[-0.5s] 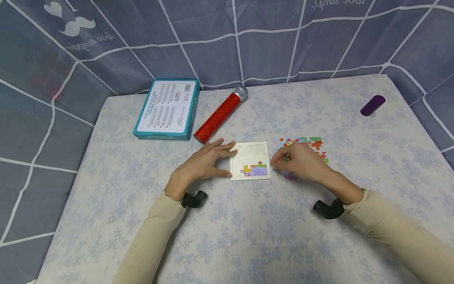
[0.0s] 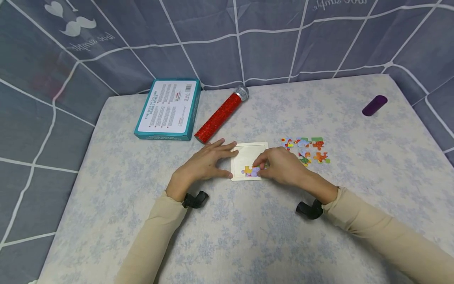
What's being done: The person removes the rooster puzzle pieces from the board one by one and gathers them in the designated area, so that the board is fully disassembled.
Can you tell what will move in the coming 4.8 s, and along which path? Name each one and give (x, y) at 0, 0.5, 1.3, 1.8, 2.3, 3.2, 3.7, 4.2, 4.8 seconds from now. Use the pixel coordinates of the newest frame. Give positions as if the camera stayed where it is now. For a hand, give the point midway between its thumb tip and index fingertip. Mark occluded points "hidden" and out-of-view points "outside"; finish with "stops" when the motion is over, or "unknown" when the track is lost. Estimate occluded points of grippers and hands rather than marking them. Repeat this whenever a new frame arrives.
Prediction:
yellow and purple puzzle piece: (250, 171) (250, 171) (285, 169) (308, 173) stops
green and purple corner puzzle piece: (258, 171) (258, 171) (258, 171) (258, 171) (258, 171) (258, 171) (258, 171) (263, 170) (276, 169)
right hand: (255, 171) (254, 171) (289, 165) (312, 169) (311, 171) (294, 163) (265, 163) (262, 165) (275, 162)

